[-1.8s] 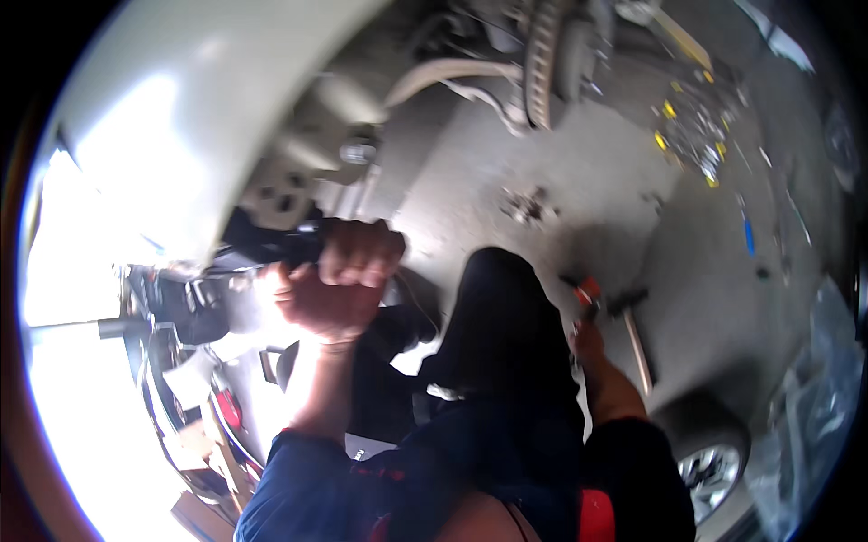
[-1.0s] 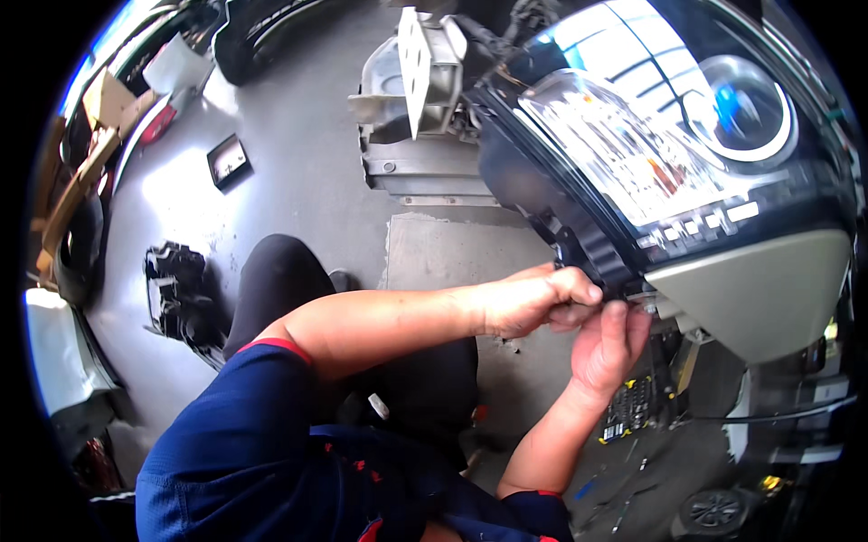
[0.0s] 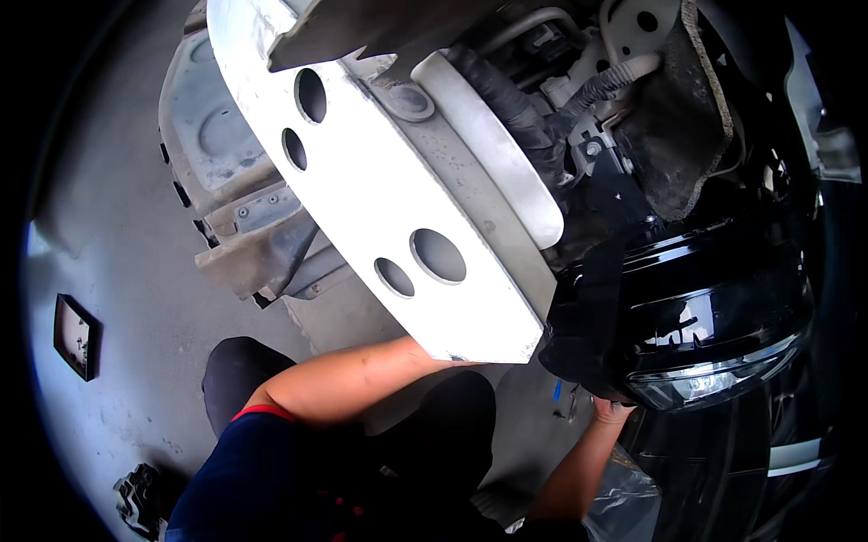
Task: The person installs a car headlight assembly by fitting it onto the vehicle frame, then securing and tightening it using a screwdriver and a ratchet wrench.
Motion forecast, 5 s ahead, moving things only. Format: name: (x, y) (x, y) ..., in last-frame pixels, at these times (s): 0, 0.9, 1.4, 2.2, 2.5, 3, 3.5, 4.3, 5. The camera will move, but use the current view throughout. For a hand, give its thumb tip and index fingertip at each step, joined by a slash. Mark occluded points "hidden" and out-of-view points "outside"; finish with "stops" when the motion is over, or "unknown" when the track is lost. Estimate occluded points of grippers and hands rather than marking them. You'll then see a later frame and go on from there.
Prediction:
black car headlight assembly: (685, 312) (672, 295) (674, 294) (677, 297) (684, 303) (665, 292) (653, 285) (642, 314) (621, 313)
left hand: (526, 311)/(536, 307) (573, 239)/(589, 186) (578, 232)/(596, 187) (568, 245)/(572, 196) (573, 249)/(582, 200) (516, 320)/(521, 313) (582, 160)/(632, 176) (624, 181)/(608, 184) (549, 151)/(600, 173)
right hand: (648, 382)/(637, 350) (636, 371)/(636, 347) (633, 373)/(631, 348) (639, 379)/(633, 351) (636, 384)/(633, 357) (626, 383)/(625, 352) (614, 385)/(612, 363) (617, 396)/(611, 380) (594, 396)/(600, 406)

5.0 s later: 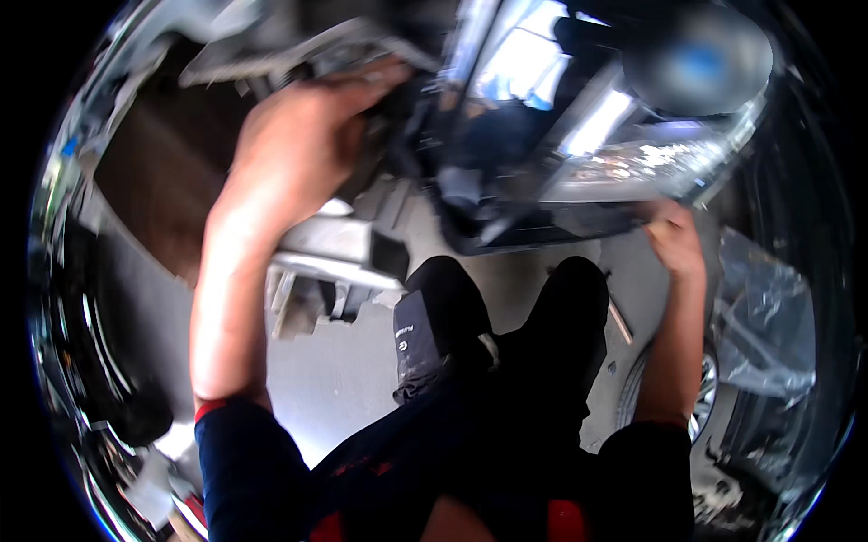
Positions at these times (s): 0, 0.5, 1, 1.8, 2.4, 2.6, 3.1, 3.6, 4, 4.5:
black car headlight assembly: (583, 129) (520, 83) (254, 116) (270, 153) (545, 192) stops
black-handled socket screwdriver: hidden (566, 276) (566, 276) (566, 276) (539, 339) (521, 343) (527, 331) (513, 328) (499, 319) (519, 325)
green-handled ratchet wrench: hidden (591, 293) (591, 293) (578, 290) (565, 339) (572, 346) (565, 335) (581, 331) (551, 304) hidden
left hand: (332, 125)/(384, 84) (304, 113)/(324, 109) (284, 148)/(278, 125) (228, 133)/(211, 115) (521, 345)/(537, 317) (518, 353)/(528, 313) (518, 341)/(523, 331) (512, 335)/(513, 327) (506, 337)/(518, 326) (526, 342)/(546, 324)
right hand: (637, 218)/(650, 225) (630, 195)/(616, 214) (601, 213)/(588, 211) (576, 299)/(572, 294) (556, 323)/(552, 333) (575, 322)/(553, 327) (567, 319)/(559, 316) (577, 308)/(571, 305) (545, 299)/(541, 296) (554, 345)/(527, 319)

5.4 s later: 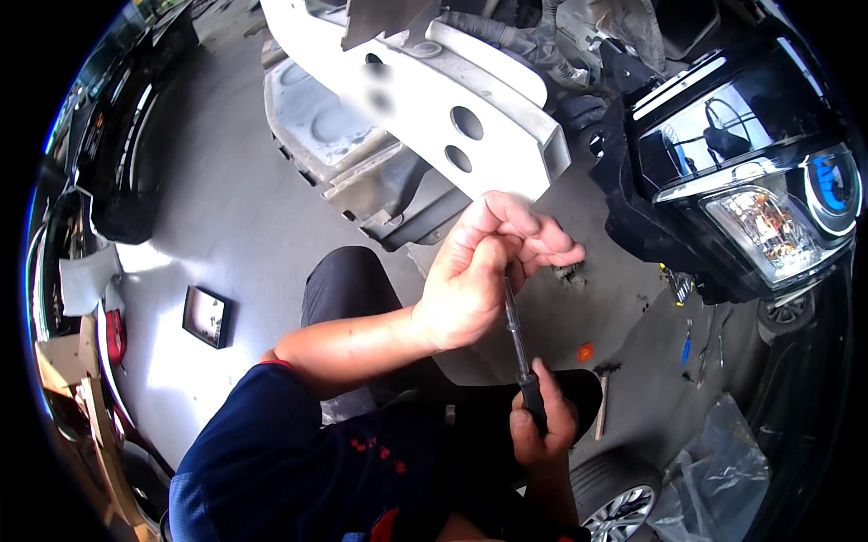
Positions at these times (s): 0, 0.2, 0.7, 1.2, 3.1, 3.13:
black-handled socket screwdriver: (523, 366) (505, 364) (506, 324) (556, 236) (548, 133) (548, 136)
left hand: (511, 235)/(526, 228) (502, 234)/(519, 231) (535, 116)/(597, 89) (618, 39)/(630, 64) (621, 70)/(616, 85) (612, 73)/(609, 90)
right hand: (520, 407)/(540, 359) (490, 417)/(520, 368) (463, 369)/(522, 324) (473, 280)/(557, 224) (555, 80)/(585, 78) (554, 86)/(585, 82)

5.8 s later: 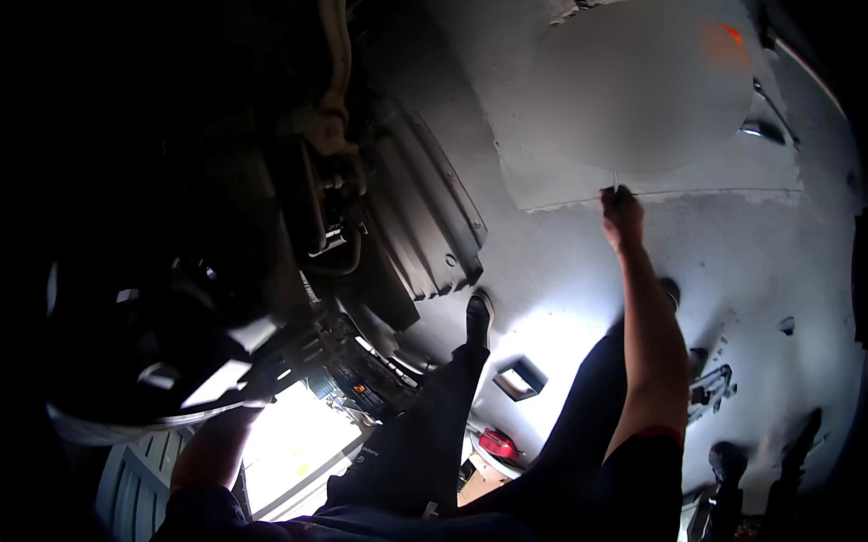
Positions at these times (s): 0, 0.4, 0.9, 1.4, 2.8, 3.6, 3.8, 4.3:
black-handled socket screwdriver: (616, 192) (537, 369) (316, 503) (285, 441) (263, 438) (242, 388) (236, 386) (223, 385)
left hand: (255, 317)/(246, 298) (262, 317)/(257, 297) (288, 443)/(288, 428) (233, 392)/(242, 387) (201, 344)/(210, 355) (224, 336)/(222, 329) (223, 334)/(217, 328) (199, 319)/(204, 299)
right hand: (606, 192)/(610, 199) (476, 386)/(493, 379) (309, 444)/(295, 448) (310, 455)/(287, 441) (278, 466)/(277, 444) (237, 420)/(230, 401) (233, 419)/(224, 401) (211, 412)/(204, 396)

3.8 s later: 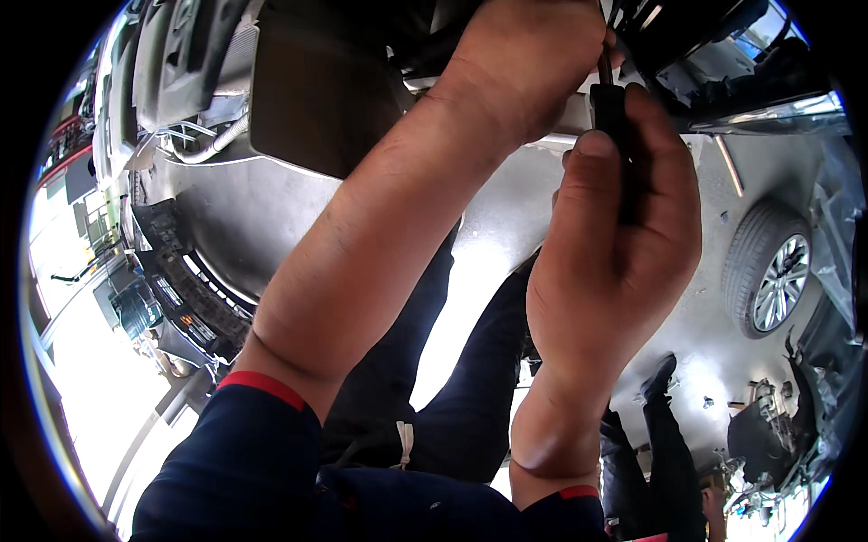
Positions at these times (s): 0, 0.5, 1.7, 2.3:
black-handled socket screwdriver: (606, 98) (630, 86) (600, 109) (603, 91)
left hand: (597, 35)/(602, 25) (618, 4)/(620, 3) (589, 9)/(599, 7) outside
right hand: (602, 142)/(622, 102) (630, 98)/(636, 66) (640, 120)/(625, 113) (625, 136)/(604, 131)

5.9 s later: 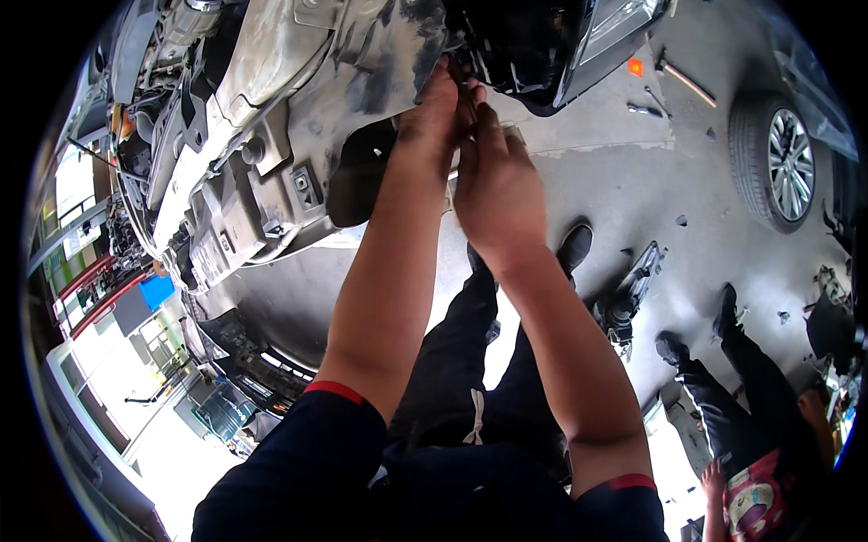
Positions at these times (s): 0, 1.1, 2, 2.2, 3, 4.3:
black-handled socket screwdriver: (469, 115) (483, 123) (474, 155) (463, 155) (459, 160) (457, 168)
left hand: (451, 49)/(463, 59) (452, 39)/(468, 61) (455, 159)/(486, 164) (454, 151)/(480, 153) (467, 155)/(492, 166) (470, 157)/(496, 167)
right hand: (482, 141)/(491, 101) (500, 128)/(482, 128) (510, 139)/(512, 150) (668, 83)/(643, 81) outside (674, 4)/(635, 7)

